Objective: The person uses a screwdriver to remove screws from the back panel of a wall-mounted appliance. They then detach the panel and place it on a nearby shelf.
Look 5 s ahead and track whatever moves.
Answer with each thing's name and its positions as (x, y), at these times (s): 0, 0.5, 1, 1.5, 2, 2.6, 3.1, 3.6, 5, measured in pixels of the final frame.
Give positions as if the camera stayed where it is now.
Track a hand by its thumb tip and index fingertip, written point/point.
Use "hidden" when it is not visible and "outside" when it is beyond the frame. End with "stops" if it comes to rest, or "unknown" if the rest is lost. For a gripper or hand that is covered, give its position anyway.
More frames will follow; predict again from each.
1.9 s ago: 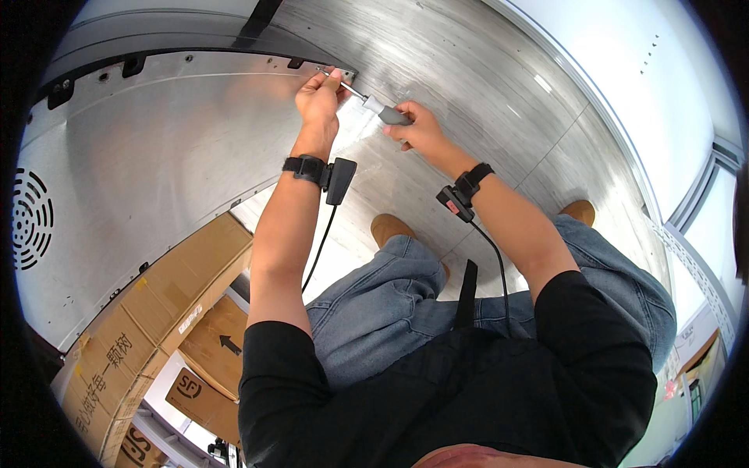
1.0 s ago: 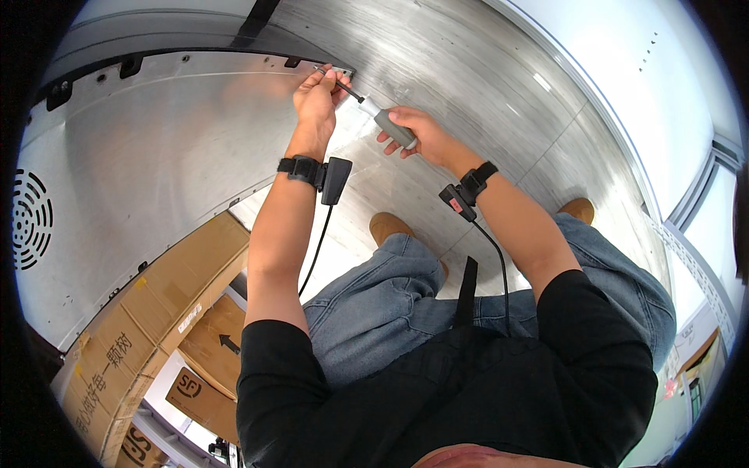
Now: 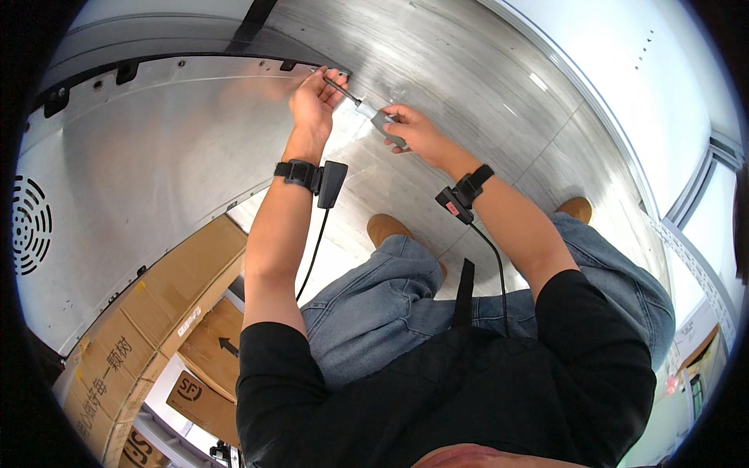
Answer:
gray and white screwdriver: (365, 109) (373, 109) (447, 103) (458, 99) (463, 100) (449, 104) (407, 113) (389, 117) (387, 115)
small metal screw: (322, 76) (324, 75) (409, 42) outside hidden hidden hidden hidden hidden
left hand: (317, 72)/(327, 69) (319, 73)/(330, 68) (405, 37)/(417, 38) outside outside (386, 4)/outside (366, 73)/(378, 70) (345, 87)/(353, 82) (344, 85)/(351, 80)
right hand: (384, 125)/(379, 117) (391, 131)/(389, 118) (461, 122)/(454, 118) (472, 123)/(463, 119) (477, 128)/(465, 122) (465, 124)/(454, 120) (428, 126)/(420, 131) (414, 127)/(408, 130) (416, 122)/(406, 133)

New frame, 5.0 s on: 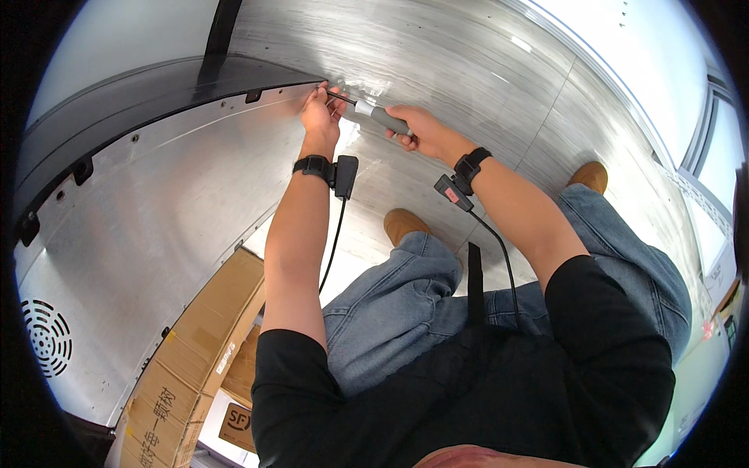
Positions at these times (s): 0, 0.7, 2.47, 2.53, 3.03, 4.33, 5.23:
right hand: (389, 107)/(383, 119) (380, 119)/(385, 111) (380, 131)/(389, 114) (379, 130)/(387, 115) (377, 122)/(385, 118) (378, 124)/(386, 111) (383, 121)/(389, 103)

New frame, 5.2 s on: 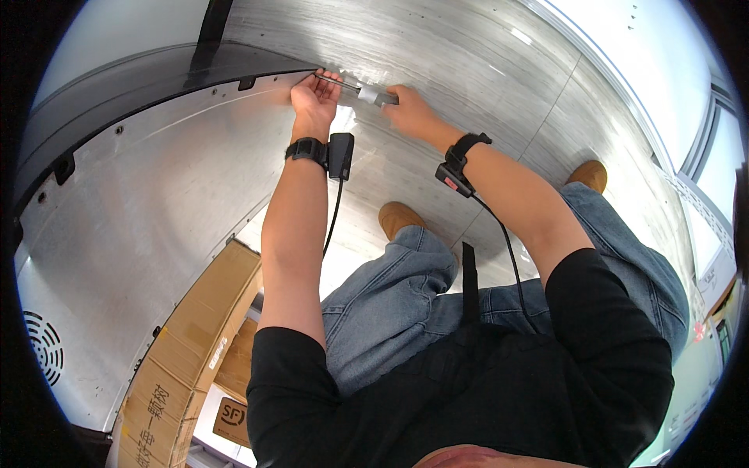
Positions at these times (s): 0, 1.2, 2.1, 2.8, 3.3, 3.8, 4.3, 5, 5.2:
gray and white screwdriver: (364, 91) (366, 96) (365, 97) (365, 96) (364, 96) (363, 97) (362, 101) (496, 68) (557, 89)
small metal screw: (315, 74) (322, 76) (321, 78) (321, 79) (320, 80) (317, 80) (318, 84) (465, 8) (564, 7)
left hand: (309, 79)/(322, 70) (329, 72)/(326, 73) (329, 74)/(325, 73) (328, 75)/(325, 75) (327, 75)/(322, 75) (318, 76)/(322, 76) (315, 75)/(323, 76) outside/(469, 1) (559, 5)/(559, 7)
right hand: (380, 112)/(387, 94) (384, 115)/(384, 95) (394, 121)/(389, 99) (394, 115)/(390, 99) (395, 114)/(391, 97) (389, 118)/(384, 103) (384, 121)/(384, 102) (499, 99)/(498, 88) (551, 114)/(552, 106)

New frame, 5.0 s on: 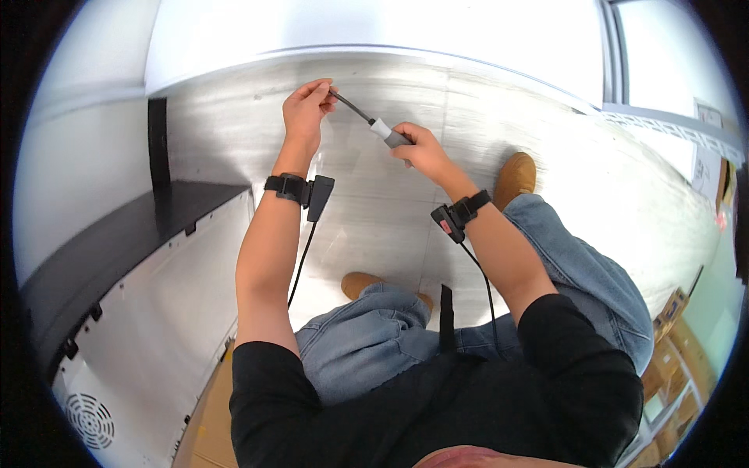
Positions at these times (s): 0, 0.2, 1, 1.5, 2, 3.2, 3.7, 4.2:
gray and white screwdriver: (378, 126) (441, 112) (483, 119) (410, 63) (242, 417) outside outside outside
small metal screw: (329, 90) (401, 38) (460, 21) hidden hidden hidden hidden hidden
left hand: (325, 83)/(332, 80) (395, 39)/(400, 39) (457, 26)/(452, 14) (327, 3)/(346, 20) (139, 396)/(116, 358) (142, 465)/(123, 450) stops
right hand: (393, 151)/(391, 141) (445, 139)/(444, 130) (478, 147)/(479, 139) (433, 111)/(419, 100) (331, 466)/(281, 425) outside outside outside

